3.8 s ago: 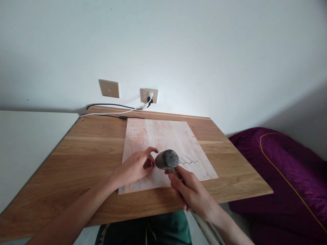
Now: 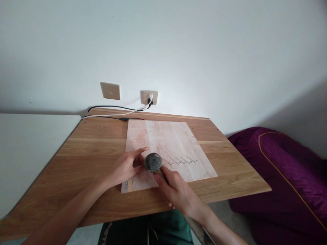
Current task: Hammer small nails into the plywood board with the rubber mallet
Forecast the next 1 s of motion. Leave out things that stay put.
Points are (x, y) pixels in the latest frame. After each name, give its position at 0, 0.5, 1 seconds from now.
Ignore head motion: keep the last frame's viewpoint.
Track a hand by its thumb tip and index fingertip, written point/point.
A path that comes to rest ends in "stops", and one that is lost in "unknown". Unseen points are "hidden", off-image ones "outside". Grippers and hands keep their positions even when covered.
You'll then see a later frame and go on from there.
rubber mallet with wooden handle: (170, 190) (188, 151) (172, 137)
right hand: (155, 176)/(157, 182) (178, 131)/(179, 134) (174, 127)/(175, 130)

